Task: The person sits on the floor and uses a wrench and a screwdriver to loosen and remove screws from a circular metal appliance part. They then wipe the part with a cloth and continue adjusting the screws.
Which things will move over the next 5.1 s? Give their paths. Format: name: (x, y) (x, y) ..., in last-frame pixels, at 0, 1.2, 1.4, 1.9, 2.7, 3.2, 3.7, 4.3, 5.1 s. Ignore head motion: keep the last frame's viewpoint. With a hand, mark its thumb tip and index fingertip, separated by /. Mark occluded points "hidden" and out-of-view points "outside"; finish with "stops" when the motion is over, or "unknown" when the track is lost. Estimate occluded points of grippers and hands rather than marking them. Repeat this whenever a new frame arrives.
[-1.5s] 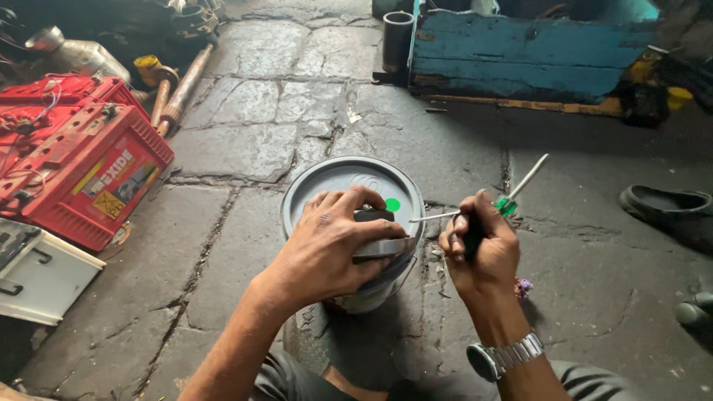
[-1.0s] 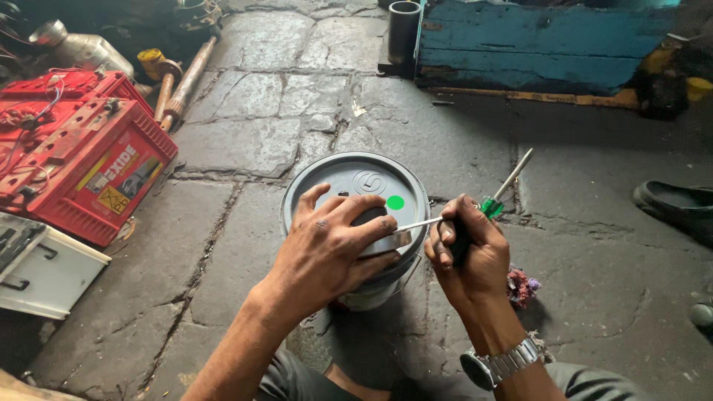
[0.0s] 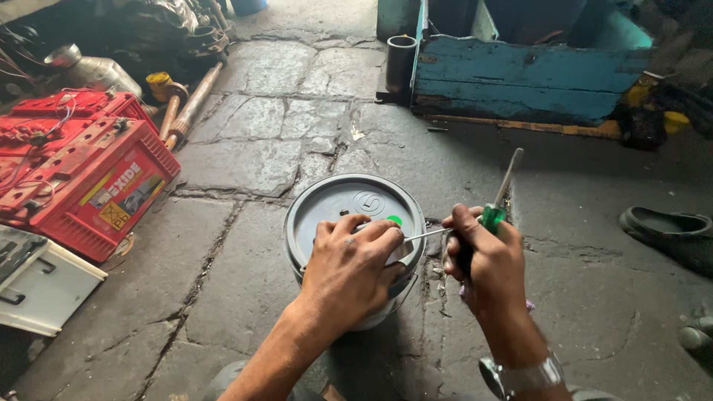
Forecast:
round metal horn with grille: (379, 250) (381, 225) (378, 228) (382, 229) (380, 228) (380, 228) (379, 225) (378, 264) (381, 275)
small silver wrench: (432, 233) (391, 168) (384, 164) (390, 167) (392, 168) (390, 167) (390, 163) (426, 240) (449, 257)
green-handled screwdriver: (492, 216) (411, 270) (426, 277) (421, 270) (423, 269) (418, 272) (421, 267) (448, 236) (471, 239)
left hand: (401, 271)/(397, 243) (391, 230)/(375, 207) (390, 225)/(373, 204) (390, 229)/(375, 210) (384, 231)/(375, 209) (382, 232)/(375, 210) (382, 226)/(372, 207) (403, 285)/(400, 254) (418, 307)/(386, 246)
right hand: (463, 206)/(451, 224) (415, 283)/(420, 254) (426, 290)/(436, 261) (422, 284)/(434, 254) (419, 281)/(430, 253) (415, 283)/(426, 254) (429, 274)/(420, 265) (427, 245)/(414, 227) (467, 247)/(452, 254)

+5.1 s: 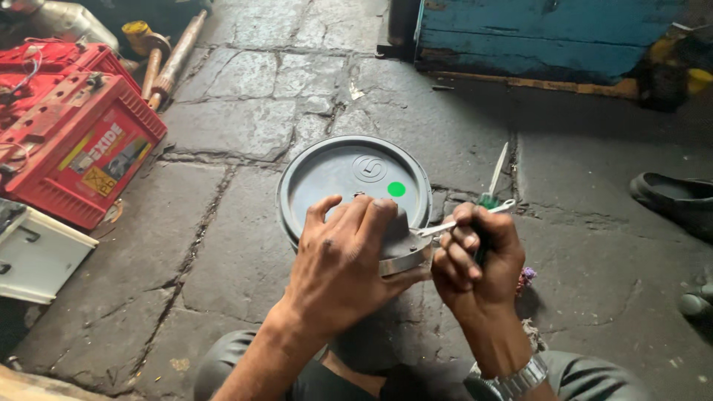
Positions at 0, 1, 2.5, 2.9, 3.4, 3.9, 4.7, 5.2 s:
round metal horn with grille: (388, 241) (358, 234) (361, 235) (359, 235) (361, 236) (362, 233) (366, 234) (360, 244)
small silver wrench: (462, 221) (450, 265) (464, 249) (469, 265) (459, 276) (443, 288) (515, 200) outside
green-handled screwdriver: (488, 202) (481, 255) (483, 226) (495, 245) (491, 263) (473, 281) (556, 177) (673, 98)
left hand: (428, 276)/(395, 209) (417, 254)/(393, 210) (413, 259)/(402, 219) (415, 266)/(403, 222) (417, 267)/(400, 221) (411, 262)/(398, 218) (419, 263)/(402, 217) (397, 288)/(397, 245)
right hand: (483, 210)/(466, 218) (435, 263)/(427, 261) (479, 238)/(465, 251) (468, 261)/(453, 266) (451, 267)/(441, 272) (428, 278)/(423, 277) (541, 182)/(507, 214) (590, 105)/(554, 135)

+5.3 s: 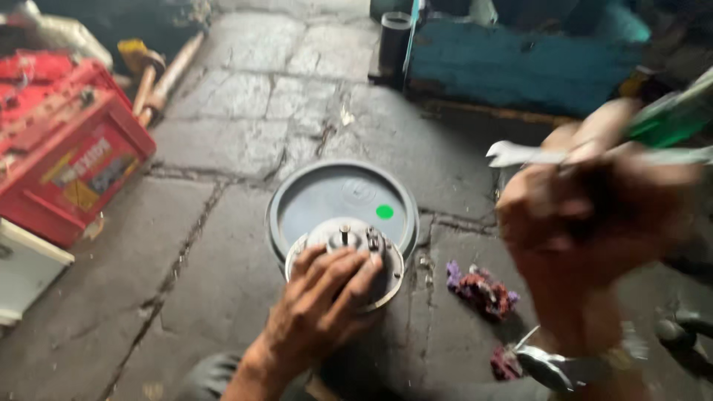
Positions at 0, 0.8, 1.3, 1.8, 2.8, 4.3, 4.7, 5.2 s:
round metal horn with grille: (344, 260) (345, 228) (355, 242) (349, 238) (360, 243) (356, 242) (357, 232) (374, 216)
small silver wrench: (596, 156) (427, 266) (425, 273) (427, 273) (435, 271) (434, 272) (442, 276) (439, 178)
green-handled screwdriver: (663, 120) (456, 253) (447, 259) (444, 255) (455, 253) (455, 252) (462, 257) (442, 278)
left hand: (375, 309)/(378, 258) (394, 282)/(366, 219) (386, 295)/(373, 224) (388, 291)/(375, 226) (385, 295)/(381, 231) (388, 292)/(379, 230) (360, 269)/(392, 253) (390, 228)/(382, 203)
right hand: (565, 166)/(533, 185) (442, 271)/(427, 269) (438, 270)/(423, 271) (444, 269)/(421, 270) (451, 262)/(435, 270) (449, 270)/(436, 276) (447, 275)/(437, 275) (441, 288)/(443, 260)

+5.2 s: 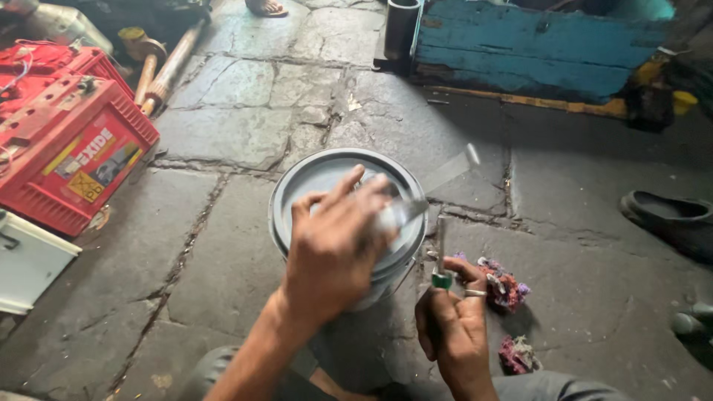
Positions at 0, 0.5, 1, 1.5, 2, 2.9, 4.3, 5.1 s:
small silver wrench: (437, 180) (404, 164) (403, 162) (400, 157) (399, 156) (404, 165) (402, 164) (404, 169)
green-handled screwdriver: (441, 280) (416, 266) (419, 265) (414, 261) (422, 251) (429, 259) (424, 262) (419, 270)
left hand: (389, 230)/(381, 205) (395, 215)/(377, 181) (395, 210)/(376, 183) (393, 205)/(373, 183) (388, 209)/(374, 183) (392, 214)/(376, 185) (387, 214)/(375, 185) (388, 218)/(374, 192)
right hand: (441, 289)/(442, 262) (417, 280)/(436, 242) (421, 279)/(426, 255) (411, 275)/(419, 251) (427, 260)/(427, 240) (445, 252)/(437, 246) (421, 277)/(435, 247) (436, 271)/(417, 273)

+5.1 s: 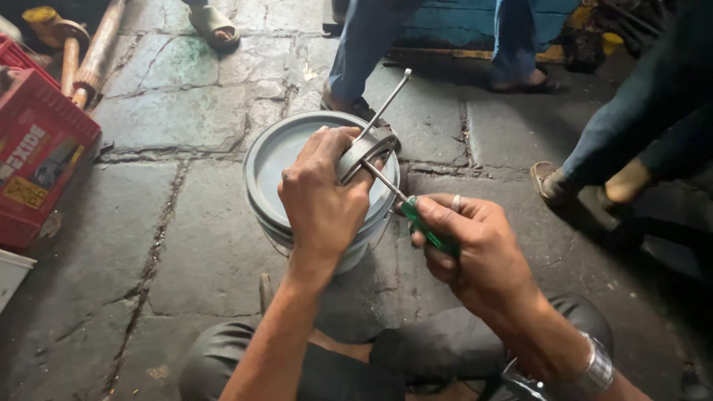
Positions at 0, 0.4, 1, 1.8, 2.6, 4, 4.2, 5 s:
round metal horn with grille: (367, 154) (366, 162) (370, 162) (373, 162) (389, 184) (353, 169) (344, 173) (355, 163)
small silver wrench: (384, 106) (387, 114) (394, 111) (398, 118) (414, 134) (372, 88) (359, 76) (364, 78)
green-handled screwdriver: (409, 206) (412, 214) (402, 203) (415, 215) (495, 100) (447, 199) (428, 200) (411, 192)
left hand: (373, 159)/(357, 133) (378, 166)/(360, 140) (379, 165)/(362, 139) (380, 170)/(367, 148) (417, 212)/(393, 136) (377, 154)/(361, 135) (367, 155)/(351, 130) (373, 157)/(359, 133)
right hand: (426, 203)/(407, 209) (402, 221)/(407, 179) (402, 229)/(393, 188) (419, 215)/(400, 189) (471, 110)/(449, 120) (446, 210)/(456, 176) (428, 216)/(441, 190) (410, 199)/(415, 177)

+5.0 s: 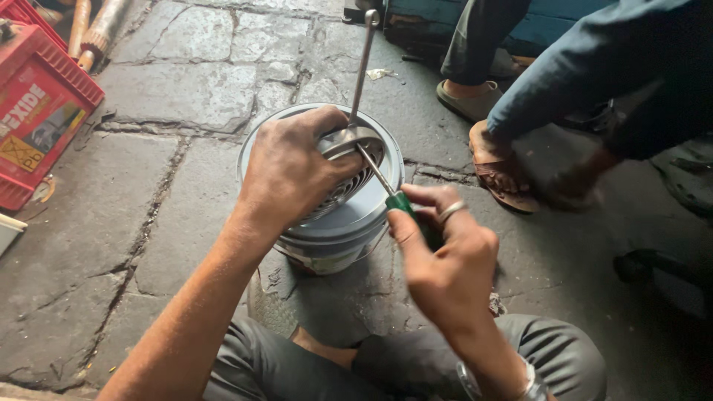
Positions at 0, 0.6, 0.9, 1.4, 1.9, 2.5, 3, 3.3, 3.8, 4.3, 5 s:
round metal horn with grille: (343, 162) (348, 151) (350, 150) (352, 149) (351, 147) (347, 149) (315, 181) (324, 186) (337, 193) (325, 207) (304, 199)
small silver wrench: (362, 69) (376, 76) (377, 76) (380, 76) (381, 75) (372, 74) (369, 126) (395, 137) (437, 155) (408, 192) (428, 223)
green-handled screwdriver: (398, 202) (412, 200) (407, 202) (411, 199) (409, 196) (404, 193) (379, 132) (353, 110) (456, 158) (444, 180) (466, 235)
left hand: (363, 157)/(352, 129) (377, 152)/(360, 130) (377, 153)/(357, 136) (381, 152)/(361, 134) (372, 154)/(360, 135) (370, 153)/(351, 128) (335, 207)/(343, 173) (352, 145)/(333, 127) (360, 206)/(354, 176) (369, 230)/(366, 191) (365, 242)/(366, 204)
right hand: (395, 209)/(404, 185) (404, 208)/(421, 198) (399, 209)/(417, 187) (402, 204)/(419, 189) (406, 201)/(404, 191) (416, 194)/(400, 196) (341, 165)/(351, 122) (333, 136)/(331, 139) (430, 158)/(415, 159) (424, 180)/(408, 187) (429, 223)/(416, 221)

